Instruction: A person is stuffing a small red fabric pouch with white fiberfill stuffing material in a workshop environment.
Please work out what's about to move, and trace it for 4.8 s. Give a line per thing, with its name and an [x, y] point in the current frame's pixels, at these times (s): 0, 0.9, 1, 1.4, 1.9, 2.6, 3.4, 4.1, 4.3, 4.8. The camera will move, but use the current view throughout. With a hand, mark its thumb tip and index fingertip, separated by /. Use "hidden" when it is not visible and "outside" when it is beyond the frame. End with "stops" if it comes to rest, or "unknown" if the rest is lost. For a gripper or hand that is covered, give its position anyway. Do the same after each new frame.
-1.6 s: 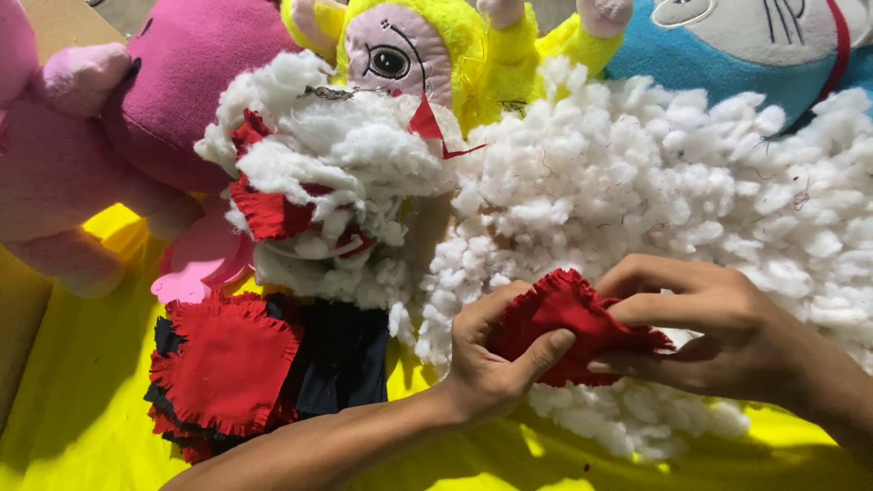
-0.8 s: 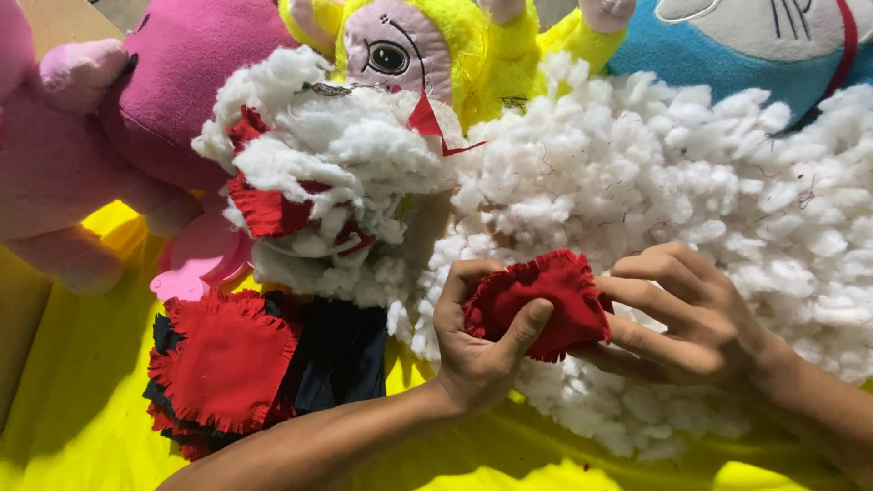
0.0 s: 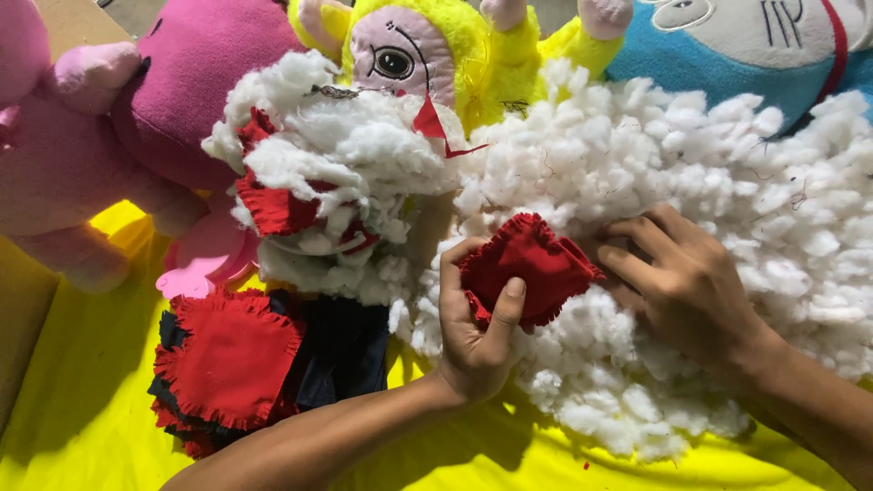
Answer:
red fringed fabric pouch: [529, 269] [547, 260] [548, 258] [550, 266] [591, 306] [598, 309] [589, 319] [634, 326] [677, 297] [614, 305]
left hand: [514, 285]/[495, 251] [546, 290]/[533, 254] [547, 292]/[529, 251] [550, 299]/[535, 269] [572, 341]/[579, 317] [591, 334]/[571, 287] [558, 346]/[567, 309] [581, 333]/[573, 288] [592, 344]/[576, 300] [593, 339]/[575, 317]
right hand: [600, 263]/[608, 254] [647, 273]/[626, 262] [658, 267]/[637, 251] [624, 280]/[619, 271] [616, 326]/[624, 262] [619, 338]/[641, 309] [635, 358]/[640, 258] [632, 328]/[634, 301] [680, 307]/[715, 309] [620, 304]/[637, 302]

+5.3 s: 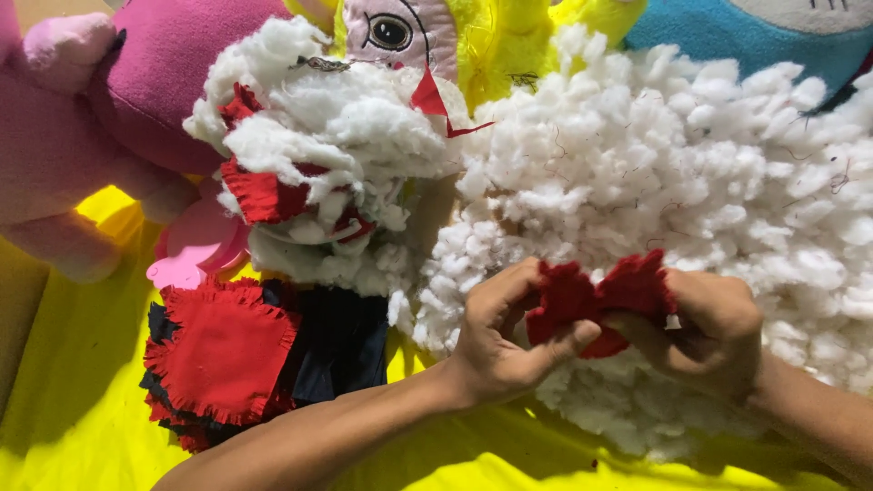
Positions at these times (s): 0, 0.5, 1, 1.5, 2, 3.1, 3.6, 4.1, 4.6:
red fringed fabric pouch: [603, 303] [580, 301] [605, 275] [609, 280] [640, 260] hidden outside outside outside
left hand: [593, 324]/[574, 302] [549, 286]/[556, 295] [582, 307]/[572, 282] [595, 326]/[576, 276] [601, 335]/[578, 262] [647, 363]/[673, 337] [642, 374]/[667, 352] [665, 378]/[684, 354] [652, 319]/[665, 319]
right hand: [611, 323]/[616, 293] [606, 313]/[621, 313] [640, 282]/[654, 251] [648, 287]/[647, 258] [703, 258]/[704, 220] unknown

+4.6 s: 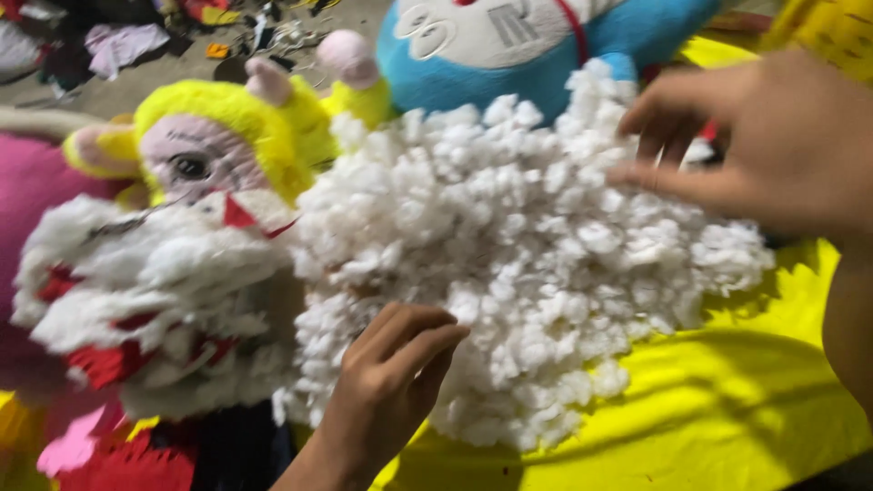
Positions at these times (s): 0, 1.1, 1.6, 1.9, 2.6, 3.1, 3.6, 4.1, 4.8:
red fringed fabric pouch: [120, 464] [120, 464] [120, 464] [120, 464] [120, 464] [120, 464] outside outside [319, 334]
left hand: [455, 336]/[462, 333] [398, 404]/[389, 410] [378, 410]/[386, 403] [378, 399]/[386, 404] [373, 394]/[381, 392] [297, 401]/[305, 392] outside/[129, 449] outside [320, 309]/[279, 292]
right hand: [615, 182]/[629, 142] [350, 370]/[364, 360] [347, 380]/[353, 372] [349, 375]/[361, 369] [340, 359]/[359, 357] [370, 365]/[367, 364] [365, 385]/[364, 381] [363, 385]/[362, 382] [380, 384]/[362, 245]

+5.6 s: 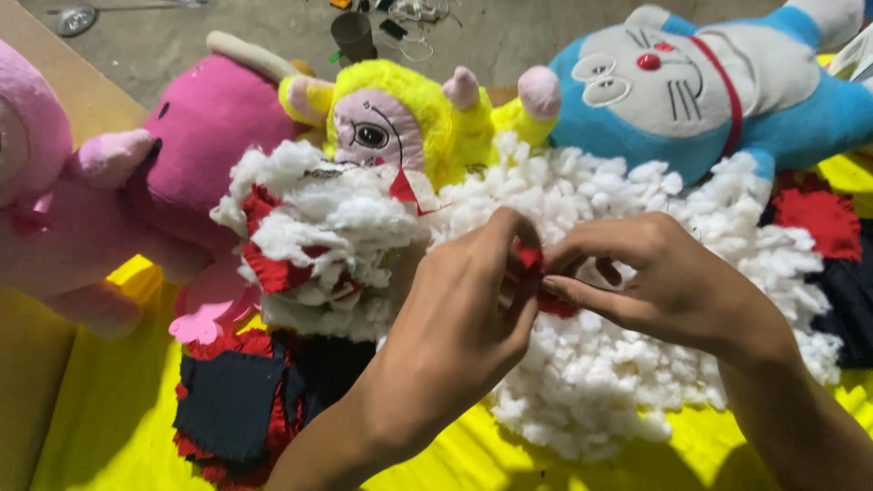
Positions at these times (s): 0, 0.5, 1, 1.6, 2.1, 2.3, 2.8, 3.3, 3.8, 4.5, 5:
red fringed fabric pouch: [536, 277] [565, 282] [579, 295] [563, 274] [498, 236] [484, 232] [477, 242] [515, 263] [530, 282] [567, 296] [535, 365]
small tuft of white fiberfill: hidden hidden hidden hidden hidden hidden [548, 227] [567, 248] [568, 265] [585, 255] [585, 295]
left hand: [527, 293]/[528, 260] [576, 362]/[536, 200] [546, 328]/[598, 226] [535, 334]/[556, 258] [482, 286]/[483, 219] [483, 282]/[460, 208] [482, 280]/[461, 221] [526, 301]/[500, 247] [552, 341]/[537, 235] [543, 282]/[556, 265] [545, 306]/[589, 298]
right hand: [550, 286]/[552, 286] [600, 304]/[608, 281] [597, 321]/[563, 296] [621, 278]/[559, 269] [584, 261]/[570, 234] [533, 275]/[529, 241] [553, 252]/[548, 217] [573, 265]/[572, 244] [575, 284]/[572, 262] [592, 271]/[588, 246] [577, 317]/[570, 318]

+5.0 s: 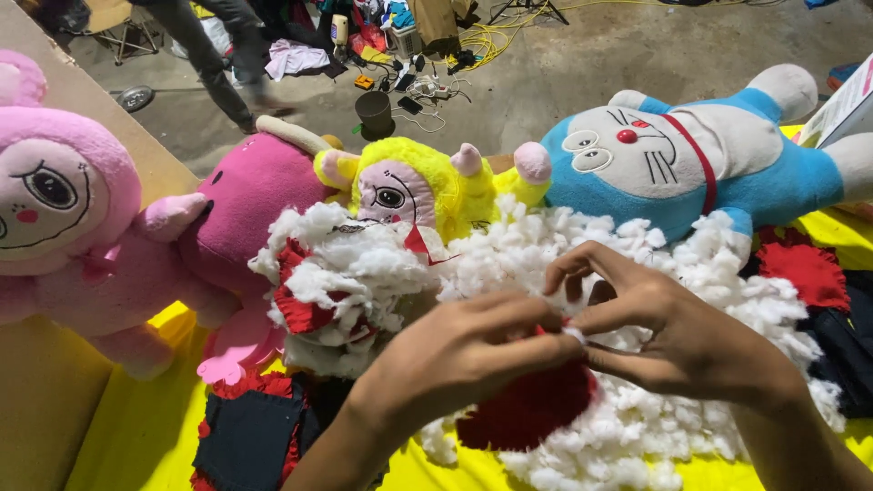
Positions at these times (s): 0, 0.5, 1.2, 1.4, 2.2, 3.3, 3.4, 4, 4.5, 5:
red fringed fabric pouch: [532, 396] [558, 426] [583, 402] [594, 410] [581, 350] [469, 255] [468, 259] [479, 269] [537, 287] [547, 294]
small tuft of white fiberfill: hidden hidden hidden hidden hidden hidden hidden [549, 279] [600, 268] [614, 235]
left hand: [539, 343]/[574, 334] [577, 381]/[611, 380] [574, 362]/[585, 357] [593, 379]/[607, 375] [545, 326]/[539, 316] [430, 271]/[435, 237] [431, 274]/[434, 244] [442, 279]/[442, 263] [498, 306]/[517, 255] [509, 297]/[520, 267]
right hand: [568, 354]/[563, 356] [572, 383]/[554, 347] [585, 371]/[582, 360] [590, 372]/[598, 354] [620, 351]/[556, 312] [548, 317]/[553, 310] [536, 332]/[544, 326] [564, 298]/[558, 268] [598, 290]/[603, 263] [614, 254]/[632, 219]

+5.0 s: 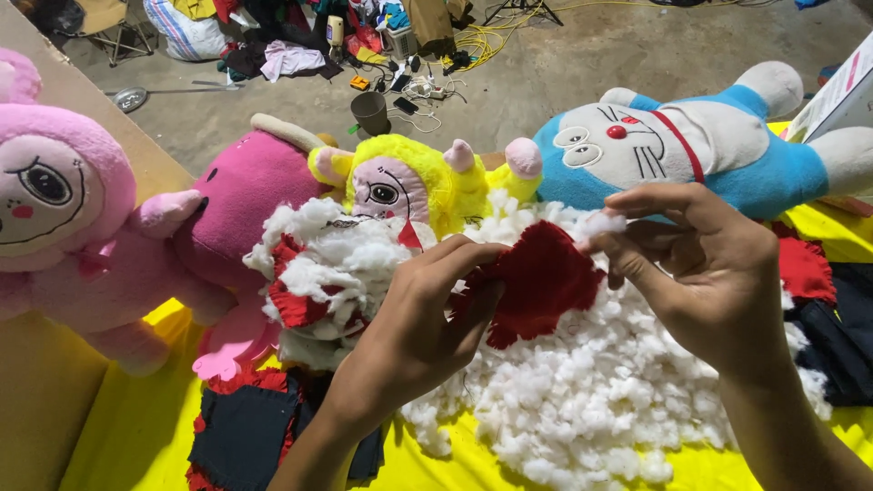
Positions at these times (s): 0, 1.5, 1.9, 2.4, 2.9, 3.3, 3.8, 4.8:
red fringed fabric pouch: [535, 284] [539, 318] [540, 317] [554, 319] [560, 332] [562, 323] [556, 325] [485, 327]
left hand: [498, 287]/[508, 257] [542, 304]/[561, 279] [536, 297]/[549, 271] [544, 301]/[552, 279] [559, 319]/[570, 292] [550, 305]/[558, 283] [547, 309]/[559, 280] [461, 346]/[470, 328]
right hand: [600, 245]/[617, 210] [565, 344]/[549, 318] [570, 323]/[570, 287] [560, 359]/[544, 319] [537, 395]/[527, 368] [555, 383]/[553, 356] [543, 378]/[525, 365] [543, 339]/[536, 318]

